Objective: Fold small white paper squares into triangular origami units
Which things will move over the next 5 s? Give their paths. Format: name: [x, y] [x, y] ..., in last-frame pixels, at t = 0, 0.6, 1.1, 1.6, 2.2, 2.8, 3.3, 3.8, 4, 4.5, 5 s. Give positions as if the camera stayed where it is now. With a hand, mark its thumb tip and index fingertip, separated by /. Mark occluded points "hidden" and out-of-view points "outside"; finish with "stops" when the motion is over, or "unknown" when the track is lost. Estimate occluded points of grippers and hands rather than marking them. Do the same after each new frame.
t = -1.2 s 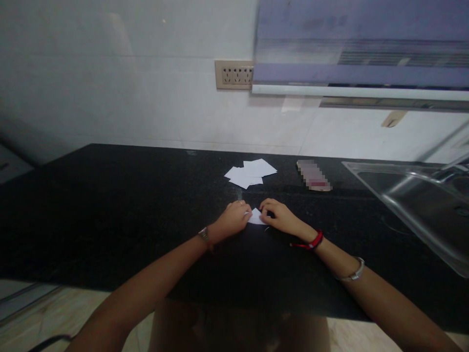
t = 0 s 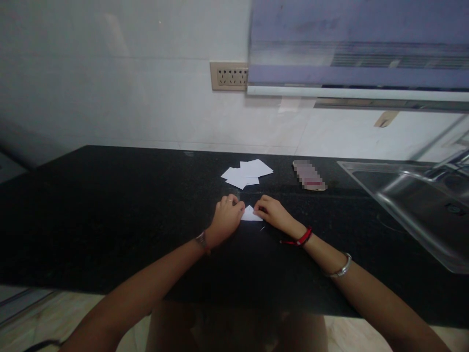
left hand: [243, 209]/[242, 210] [244, 219]/[245, 216] [240, 220]/[242, 219] [243, 216]/[242, 216] [242, 203]/[245, 208] [240, 212]/[242, 214] [237, 215]/[236, 216] [237, 219]/[242, 220] [237, 223]/[242, 221] [236, 226]/[243, 220] [239, 223]/[239, 223]
right hand: [256, 212]/[255, 212] [260, 218]/[250, 215] [272, 219]/[261, 220] [265, 218]/[257, 213] [263, 209]/[260, 209] [261, 218]/[255, 217] [260, 222]/[255, 221] [259, 224]/[255, 223] [261, 225]/[255, 224] [265, 225]/[257, 224] [266, 224]/[260, 225]

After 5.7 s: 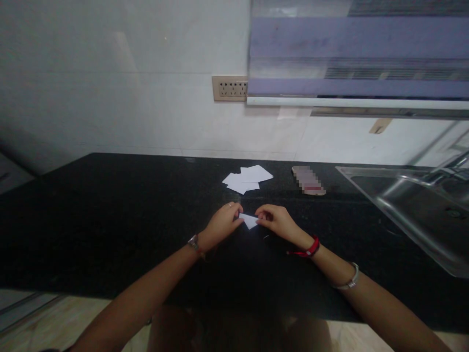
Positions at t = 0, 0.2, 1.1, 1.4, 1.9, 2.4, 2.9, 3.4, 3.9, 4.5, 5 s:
small folded white origami paper: [249, 220] [248, 210] [251, 214] [251, 213] [254, 210] [253, 212] [255, 212] [254, 218] [254, 224] stops
left hand: [242, 218]/[242, 216] [245, 210]/[240, 207] [248, 213]/[245, 202] [248, 214]/[245, 198] [251, 215]/[250, 212] [251, 216]/[251, 213] [252, 216]/[252, 212] [253, 217]/[253, 216] [251, 222]/[248, 223] [253, 220]/[251, 220] [254, 221]/[255, 220]
right hand: [259, 220]/[256, 217] [260, 215]/[258, 216] [257, 218]/[250, 215] [257, 217]/[250, 213] [263, 211]/[256, 209] [261, 214]/[254, 211] [265, 217]/[255, 213] [262, 220]/[253, 218] [261, 225]/[250, 224] [258, 227]/[252, 226] [260, 219]/[254, 216]

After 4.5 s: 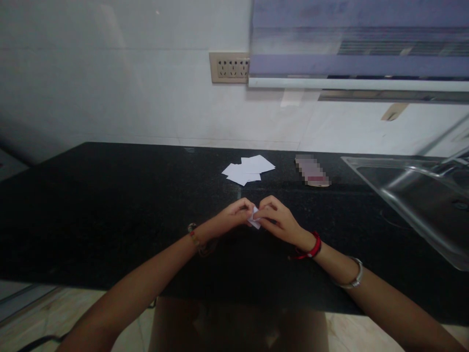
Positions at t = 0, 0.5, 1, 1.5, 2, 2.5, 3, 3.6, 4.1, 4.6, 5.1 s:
left hand: [254, 213]/[252, 213] [255, 214]/[256, 212] [250, 217]/[253, 218] [249, 214]/[250, 214] [249, 209]/[245, 205] [254, 213]/[254, 209] [253, 214]/[253, 214] [253, 215]/[254, 217] [257, 215]/[252, 208] stops
right hand: [259, 220]/[253, 219] [261, 212]/[255, 208] [263, 222]/[259, 221] [265, 221]/[258, 220] [262, 223]/[254, 213] [261, 209]/[258, 209] [258, 210]/[258, 212] [261, 211]/[258, 210] [260, 211]/[259, 212] [259, 213]/[258, 215] [260, 214]/[256, 209]

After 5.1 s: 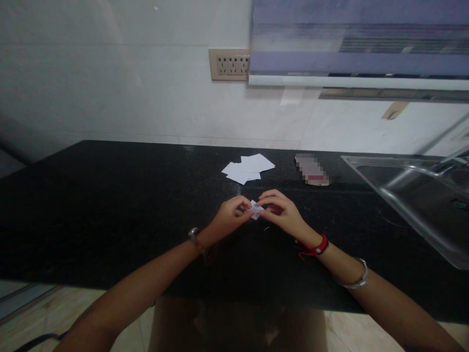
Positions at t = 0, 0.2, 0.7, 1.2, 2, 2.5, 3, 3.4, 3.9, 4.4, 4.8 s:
small folded white origami paper: [256, 209] [256, 211] [253, 208] [255, 206] [252, 217] stops
left hand: [255, 213]/[252, 211] [256, 213]/[254, 215] [245, 208]/[248, 208] [246, 206]/[249, 201] [250, 221]/[251, 218] [252, 222]/[251, 221] [250, 215]/[247, 215] [249, 215]/[246, 215] [248, 215]/[244, 217] stops
right hand: [260, 213]/[256, 208] [259, 212]/[257, 211] [259, 212]/[258, 204] [260, 212]/[264, 203] [259, 221]/[254, 220] [258, 222]/[256, 223] [258, 213]/[254, 212] [260, 216]/[254, 212] [260, 214]/[256, 212] [257, 214]/[260, 218] [258, 214]/[260, 218]

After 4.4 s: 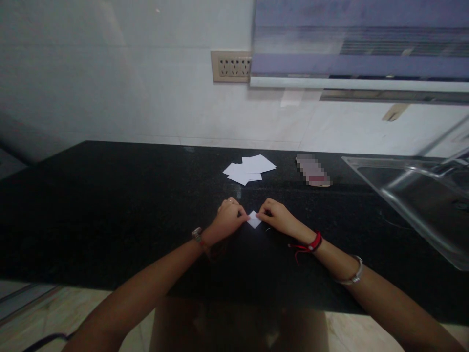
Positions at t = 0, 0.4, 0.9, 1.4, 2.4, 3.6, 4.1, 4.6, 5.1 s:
small folded white origami paper: [254, 219] [254, 220] [253, 219] [253, 217] [254, 217] [255, 217] [256, 218] [254, 207] [255, 215]
left hand: [250, 217]/[246, 219] [248, 217]/[243, 216] [248, 216]/[245, 215] [248, 216]/[247, 216] [247, 223]/[250, 223] [249, 225]/[251, 224] [250, 223]/[250, 219] [246, 207]/[250, 204] [250, 215]/[252, 214]
right hand: [258, 214]/[261, 219] [259, 214]/[261, 218] [258, 213]/[260, 216] [255, 212]/[259, 212] [258, 213]/[261, 211] [262, 214]/[261, 212] [262, 219]/[258, 217] [262, 212]/[257, 208] [259, 215]/[257, 214]

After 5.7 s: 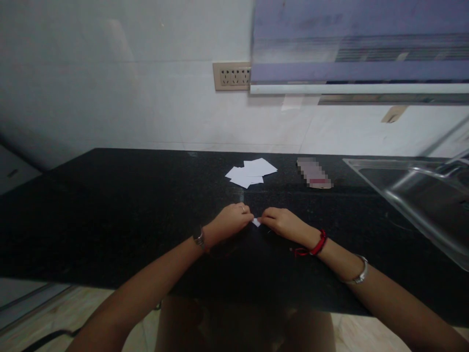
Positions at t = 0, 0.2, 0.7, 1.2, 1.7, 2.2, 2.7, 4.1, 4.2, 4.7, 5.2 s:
small folded white origami paper: [256, 222] [256, 223] [257, 222] [257, 220] [258, 222] [256, 221] [256, 220] [258, 211] stops
left hand: [248, 221]/[249, 222] [245, 223]/[249, 224] [252, 221]/[251, 221] [251, 221]/[248, 223] [254, 219]/[251, 218] [255, 217]/[254, 219] [254, 216]/[252, 221] [256, 214]/[256, 212] [256, 215]/[256, 210] [254, 214]/[256, 213] [254, 213]/[256, 215]
right hand: [265, 223]/[258, 222] [265, 225]/[258, 223] [267, 220]/[259, 222] [265, 222]/[258, 221] [264, 219]/[260, 218] [263, 217]/[259, 219] [261, 217]/[258, 220] [262, 215]/[260, 212] [263, 214]/[260, 211] [262, 214]/[260, 214] [262, 213]/[261, 215]

